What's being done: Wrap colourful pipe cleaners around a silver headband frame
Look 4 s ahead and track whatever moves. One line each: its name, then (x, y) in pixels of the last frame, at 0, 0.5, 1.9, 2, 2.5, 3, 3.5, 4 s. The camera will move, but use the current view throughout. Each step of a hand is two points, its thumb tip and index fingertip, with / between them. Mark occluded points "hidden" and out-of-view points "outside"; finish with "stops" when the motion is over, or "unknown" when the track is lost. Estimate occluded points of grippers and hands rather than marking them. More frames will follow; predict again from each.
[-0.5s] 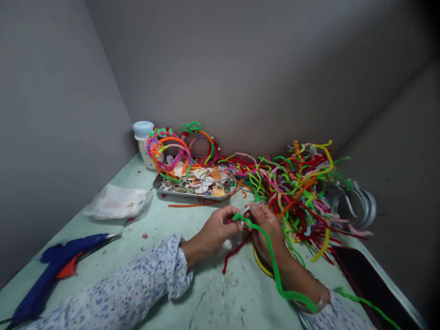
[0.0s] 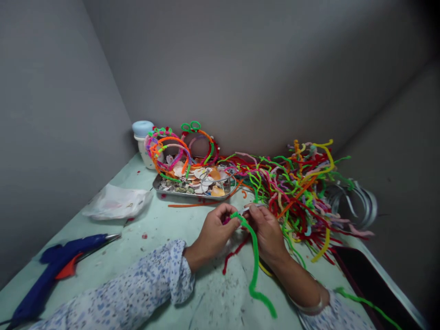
green pipe cleaner: (256, 261) (244, 239) (246, 176) (245, 177) (244, 178) (240, 185) (241, 180) (246, 176)
silver headband frame with magenta wrapping: (243, 213) (243, 212) (246, 206) (246, 205) (247, 212) (249, 215) (247, 205) (244, 198)
left hand: (243, 218)/(238, 218) (244, 218)/(238, 216) (244, 212)/(243, 214) (243, 211)/(243, 213) (249, 216)/(248, 220) (249, 220)/(248, 223) (239, 214)/(239, 216) (234, 205)/(235, 204)
right hand: (251, 205)/(246, 212) (251, 205)/(246, 210) (263, 195)/(260, 200) (262, 196)/(258, 201) (253, 203)/(253, 209) (255, 205)/(256, 210) (272, 198)/(267, 201) (261, 200)/(258, 197)

